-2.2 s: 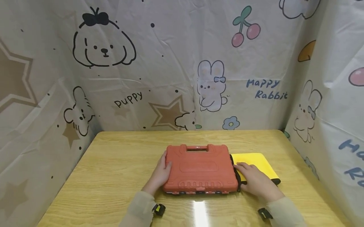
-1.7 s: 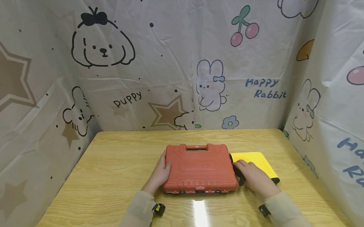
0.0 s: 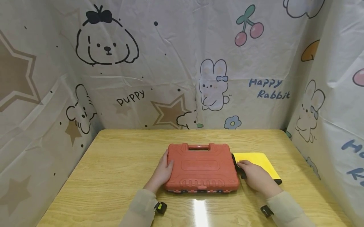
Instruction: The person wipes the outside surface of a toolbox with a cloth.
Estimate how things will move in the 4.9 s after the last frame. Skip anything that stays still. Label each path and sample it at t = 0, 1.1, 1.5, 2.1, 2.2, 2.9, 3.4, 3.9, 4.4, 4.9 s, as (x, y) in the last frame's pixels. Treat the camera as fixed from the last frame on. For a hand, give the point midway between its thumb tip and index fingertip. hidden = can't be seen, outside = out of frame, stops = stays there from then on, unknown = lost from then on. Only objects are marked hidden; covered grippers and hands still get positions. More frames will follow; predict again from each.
yellow cloth with black trim: (257, 168) (254, 163) (251, 157) (227, 146) (221, 145) (199, 146) (189, 148) (188, 149) (188, 153) (190, 159)
right hand: (234, 167) (242, 157) (245, 145) (217, 135) (211, 136) (181, 145) (171, 150) (170, 154) (170, 160) (170, 165)

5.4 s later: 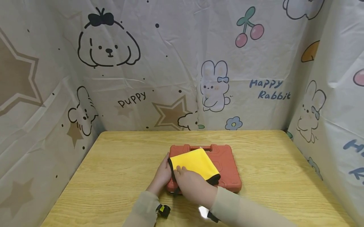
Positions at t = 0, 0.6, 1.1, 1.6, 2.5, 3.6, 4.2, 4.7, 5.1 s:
yellow cloth with black trim: (194, 167) (196, 172) (197, 174) (197, 169) (197, 154) (199, 147) (199, 151) (200, 159) (201, 166)
right hand: (174, 175) (177, 184) (177, 189) (178, 180) (179, 161) (180, 149) (181, 156) (182, 168) (183, 178)

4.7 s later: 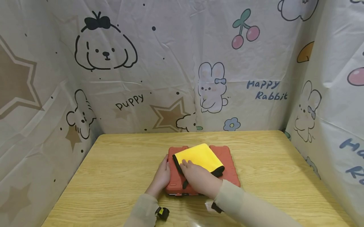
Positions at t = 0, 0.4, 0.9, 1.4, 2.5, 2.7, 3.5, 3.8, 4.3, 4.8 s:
yellow cloth with black trim: (198, 160) (200, 167) (202, 176) (202, 178) (202, 163) (203, 161) (203, 157) (203, 156) (204, 154) (205, 152)
right hand: (181, 169) (181, 179) (183, 190) (185, 190) (185, 172) (186, 168) (185, 163) (186, 163) (187, 159) (187, 156)

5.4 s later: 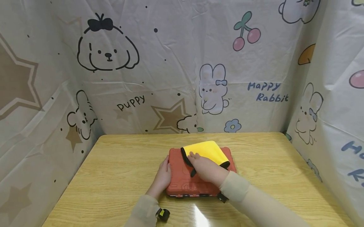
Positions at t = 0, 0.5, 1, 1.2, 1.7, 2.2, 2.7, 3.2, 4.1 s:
yellow cloth with black trim: (205, 156) (205, 161) (207, 170) (208, 173) (212, 179) (213, 180) (214, 170) (216, 162) (218, 155)
right hand: (188, 160) (189, 170) (191, 182) (193, 185) (197, 191) (198, 192) (199, 178) (199, 168) (201, 158)

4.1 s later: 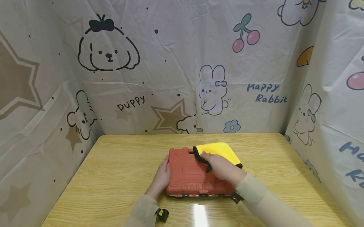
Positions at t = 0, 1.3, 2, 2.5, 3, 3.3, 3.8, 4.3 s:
yellow cloth with black trim: (218, 156) (221, 150) (223, 155) (225, 163) (227, 174) (229, 178) stops
right hand: (200, 159) (203, 151) (205, 156) (208, 171) (211, 185) (214, 188) (217, 188) (213, 187)

